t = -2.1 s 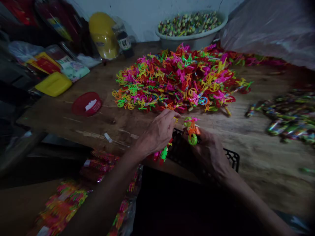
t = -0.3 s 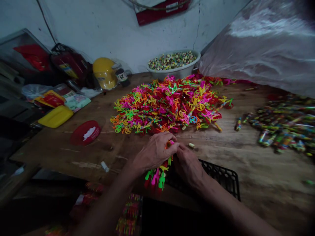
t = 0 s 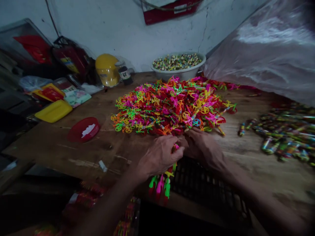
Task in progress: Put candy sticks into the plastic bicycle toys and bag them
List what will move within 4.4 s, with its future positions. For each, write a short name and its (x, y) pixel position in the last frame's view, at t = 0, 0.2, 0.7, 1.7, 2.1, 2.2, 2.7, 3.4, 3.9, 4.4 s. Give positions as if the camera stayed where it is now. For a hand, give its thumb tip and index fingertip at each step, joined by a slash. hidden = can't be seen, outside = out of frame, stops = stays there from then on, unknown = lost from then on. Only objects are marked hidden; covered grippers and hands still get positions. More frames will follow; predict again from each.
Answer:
yellow toy bicycle with pink handlebars: hidden hidden hidden (203, 154) (206, 178) (211, 179) (183, 177) (177, 182) (171, 181) (171, 182)
left hand: (184, 148)/(183, 147) (178, 147)/(178, 146) (174, 146)/(174, 146) (174, 157)/(177, 140) (175, 154)/(174, 135) (178, 154)/(173, 135) (169, 149)/(175, 137) (169, 148)/(174, 137) (176, 151)/(175, 137) (173, 155)/(174, 140)
right hand: (187, 138)/(183, 141) (182, 133)/(180, 131) (183, 132)/(183, 134) (213, 160)/(209, 162) (210, 179)/(208, 170) (206, 181)/(205, 174) (181, 179)/(182, 181) (181, 184)/(177, 185) (179, 182)/(172, 181) (178, 185)/(170, 182)

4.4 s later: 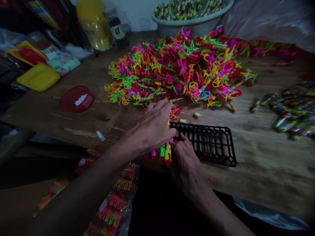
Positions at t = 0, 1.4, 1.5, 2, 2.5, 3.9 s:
row of colourful toy bicycles: (160, 151) (160, 151) (160, 151) (160, 151) (160, 151) (152, 157)
yellow toy bicycle with pink handlebars: (168, 153) (152, 161) (152, 161) (152, 161) (152, 161) (157, 165)
yellow toy bicycle with magenta wheels: hidden hidden hidden (219, 99) (194, 140) hidden
left hand: (172, 128)/(175, 112) (166, 121)/(168, 107) (165, 119)/(166, 108) (163, 120)/(168, 110) (163, 123)/(168, 110) (173, 122)/(180, 120)

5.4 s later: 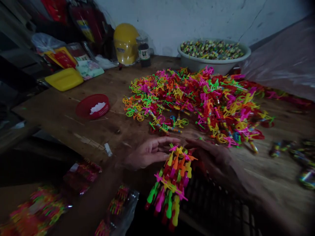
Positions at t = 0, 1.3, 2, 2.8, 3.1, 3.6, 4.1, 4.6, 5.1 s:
row of colourful toy bicycles: (170, 184) (170, 180) (168, 182) (167, 186) (166, 189) (164, 189) (164, 188) (163, 189) (167, 189)
orange toy bicycle with green wheels: (181, 167) (183, 165) (180, 166) (179, 174) (179, 174) hidden hidden hidden (178, 173)
yellow toy bicycle with pink handlebars: (176, 208) (171, 203) (169, 206) (170, 211) (171, 216) (164, 215) (162, 218) (162, 216) (170, 221)
yellow toy bicycle with magenta wheels: (188, 169) (187, 170) (185, 171) (187, 177) (186, 177) (182, 175) (182, 178) (182, 177) (186, 181)
left hand: (172, 156)/(183, 143) (176, 143)/(175, 140) (178, 146)/(181, 139) (187, 153)/(191, 146) (185, 154)/(188, 141) (184, 153)/(185, 139) (183, 153)/(184, 141) (185, 154)/(185, 144) (187, 148)/(190, 142)
right hand: (196, 151)/(183, 142) (182, 144)/(180, 142) (197, 161)/(188, 152) (190, 155)/(183, 155) (186, 156)/(181, 154) (181, 156)/(179, 153) (179, 156)/(177, 151) (178, 155)/(176, 151) (200, 151)/(193, 155)

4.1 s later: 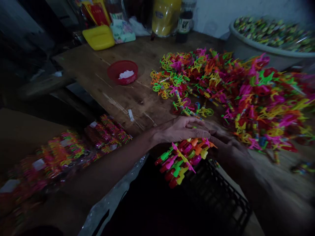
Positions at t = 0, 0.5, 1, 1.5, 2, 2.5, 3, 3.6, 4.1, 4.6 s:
row of colourful toy bicycles: (182, 157) (181, 157) (184, 156) (183, 160) (182, 158) (194, 143) stops
yellow toy bicycle with pink handlebars: (180, 176) (179, 174) (181, 174) (182, 169) (180, 169) (187, 163) stops
yellow toy bicycle with magenta wheels: (201, 155) (202, 154) (203, 156) hidden hidden hidden (206, 141) stops
orange toy bicycle with red wheels: hidden hidden hidden (226, 144) (219, 141) (234, 172) (247, 193) (205, 175) (201, 173) hidden
left hand: (208, 135)/(209, 126) (212, 136)/(210, 129) (219, 130)/(218, 128) (218, 148)/(220, 144) (214, 143)/(217, 140) (226, 141)/(230, 124) (195, 184)/(216, 153) (189, 170)/(214, 152) (187, 172)/(211, 151) (209, 170)/(219, 150)
right hand: (203, 137)/(198, 133) (204, 135)/(198, 133) (229, 138)/(215, 141) (230, 163)/(224, 161) (222, 150)/(216, 150) (238, 182)/(230, 177) (224, 188)/(219, 175) (195, 174)/(190, 177) (193, 173)/(188, 168) (195, 174)/(190, 164)

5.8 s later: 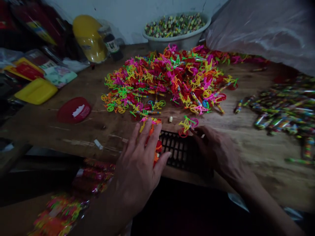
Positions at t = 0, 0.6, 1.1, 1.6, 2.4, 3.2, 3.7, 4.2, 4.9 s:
yellow toy bicycle with green handlebars: (187, 127) (180, 137) (176, 153) (174, 131) (176, 146) (164, 125) (161, 126) hidden hidden
left hand: (167, 152)/(162, 126) (147, 131)/(147, 112) (139, 167)/(132, 138) (161, 170)/(146, 126) (161, 159)/(153, 128) (156, 122)/(163, 117) (157, 121)/(164, 114) (166, 118)/(170, 116) (161, 120)/(162, 117)
right hand: (197, 134)/(195, 133) (184, 145)/(180, 140) (183, 158)/(182, 149) (179, 139)/(178, 134) (180, 150)/(177, 143) (169, 131)/(164, 128) (167, 132)/(162, 128) (183, 104)/(184, 104) (187, 123)/(186, 124)

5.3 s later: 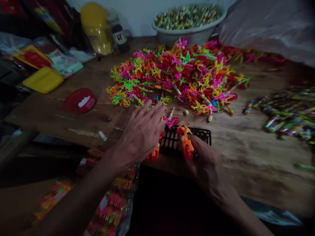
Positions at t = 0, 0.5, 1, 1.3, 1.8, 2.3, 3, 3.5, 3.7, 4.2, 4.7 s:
orange toy bicycle with red wheels: (186, 142) (169, 147) (166, 150) (164, 152) (161, 156) (159, 152) stops
pink toy bicycle with red wheels: (170, 122) (170, 122) (170, 122) (170, 122) (170, 122) (170, 122) (170, 122) (182, 129) (190, 132) (177, 125) (170, 124)
left hand: (164, 121)/(167, 106) (162, 125)/(166, 110) (163, 123)/(168, 110) (179, 143)/(182, 144) (172, 138)/(168, 138) (166, 128)/(171, 127) (168, 139)/(171, 112) (146, 115)/(154, 99) (158, 128)/(162, 104) (163, 122)/(169, 116) (163, 122)/(169, 113)
right hand: (187, 147)/(181, 139) (170, 152)/(165, 152) (170, 156)/(165, 157) (169, 157)/(164, 153) (166, 154)/(163, 152) (176, 153)/(171, 144) (179, 118)/(180, 116) (190, 140)/(186, 134) (191, 139)/(193, 136) (178, 132)/(174, 134) (172, 130)/(167, 132)

